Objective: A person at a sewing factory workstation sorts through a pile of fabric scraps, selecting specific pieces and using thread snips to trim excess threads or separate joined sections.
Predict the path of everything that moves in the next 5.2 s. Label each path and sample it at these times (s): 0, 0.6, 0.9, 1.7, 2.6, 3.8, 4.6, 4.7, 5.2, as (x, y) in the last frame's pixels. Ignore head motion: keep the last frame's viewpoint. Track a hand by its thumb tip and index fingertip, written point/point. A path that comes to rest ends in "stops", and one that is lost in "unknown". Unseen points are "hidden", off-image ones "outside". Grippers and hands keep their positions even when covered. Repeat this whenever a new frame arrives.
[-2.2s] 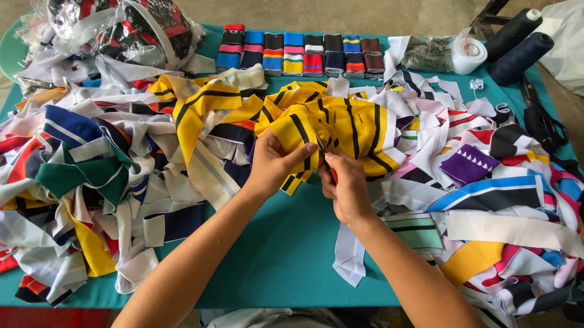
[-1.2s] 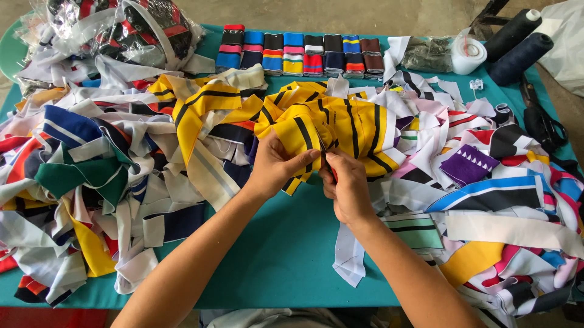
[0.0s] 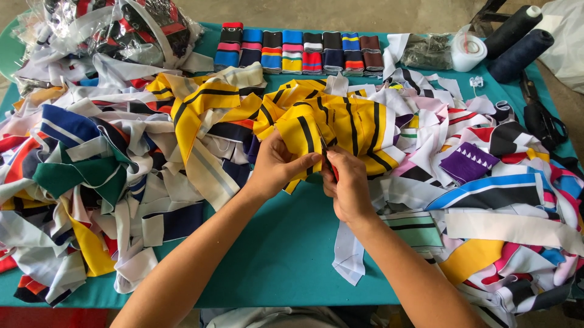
left hand: (322, 158)/(313, 133) (323, 157)/(313, 131) (306, 142)/(302, 137) (304, 133)/(296, 122) (309, 141)/(291, 120) (306, 139)/(288, 119) (312, 144)/(298, 121) stops
right hand: (328, 151)/(326, 169) (328, 151)/(327, 168) (323, 154)/(320, 169) (320, 157)/(308, 167) stops

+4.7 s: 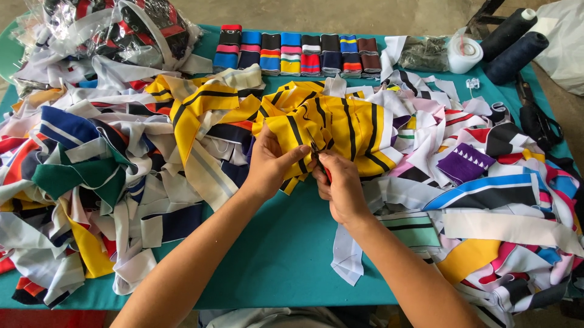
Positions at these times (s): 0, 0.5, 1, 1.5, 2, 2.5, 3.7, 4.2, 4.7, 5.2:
yellow fabric with black stripes: (328, 130) (328, 131) (329, 130) (329, 130) (328, 130) (329, 130) (333, 127) (303, 133) (315, 136) (318, 141)
red-handled thread snips: (322, 163) (321, 162) (321, 162) (322, 162) (322, 163) (322, 163) (342, 165) (347, 172) (408, 128) (367, 138)
left hand: (310, 146)/(296, 122) (310, 146)/(294, 122) (309, 148)/(295, 122) (309, 149)/(295, 120) (310, 150)/(297, 122) (311, 151)/(297, 123) (285, 120)/(311, 154) (252, 97)/(270, 109) (241, 92)/(246, 110) (287, 132)/(280, 105)
right hand: (321, 156)/(310, 164) (319, 155)/(309, 165) (320, 155)/(310, 166) (321, 155)/(313, 167) (321, 155)/(312, 166) (320, 156)/(311, 167) (307, 163)/(338, 179) (338, 178)/(354, 180) (397, 126)/(396, 115) (363, 143)/(363, 135)

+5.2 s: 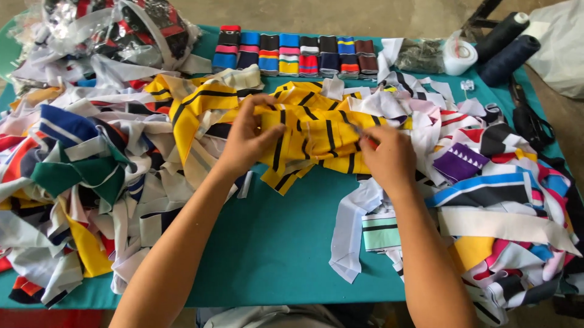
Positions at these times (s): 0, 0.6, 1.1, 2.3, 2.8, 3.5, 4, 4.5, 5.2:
yellow fabric with black stripes: (318, 138) (318, 144) (316, 149) (306, 143) (309, 143) (314, 133) (323, 128) (324, 128) (329, 130)
red-handled thread snips: (365, 137) (352, 146) (340, 185) (347, 143) (340, 143) (370, 126) (324, 149) (322, 154) (324, 150)
left hand: (287, 129)/(280, 103) (294, 138)/(291, 96) (301, 104)/(306, 111) (286, 111)/(298, 125) (301, 135)/(301, 137) (283, 101)/(286, 107) (307, 128)/(303, 112) (313, 139)/(305, 116) (321, 147)/(313, 120)
right hand: (361, 141)/(361, 133) (327, 135)/(331, 146) (330, 197)/(328, 206) (331, 145)/(332, 126) (324, 139)/(323, 131) (350, 123)/(364, 114) (334, 136)/(324, 166) (331, 142)/(317, 171) (334, 141)/(322, 169)

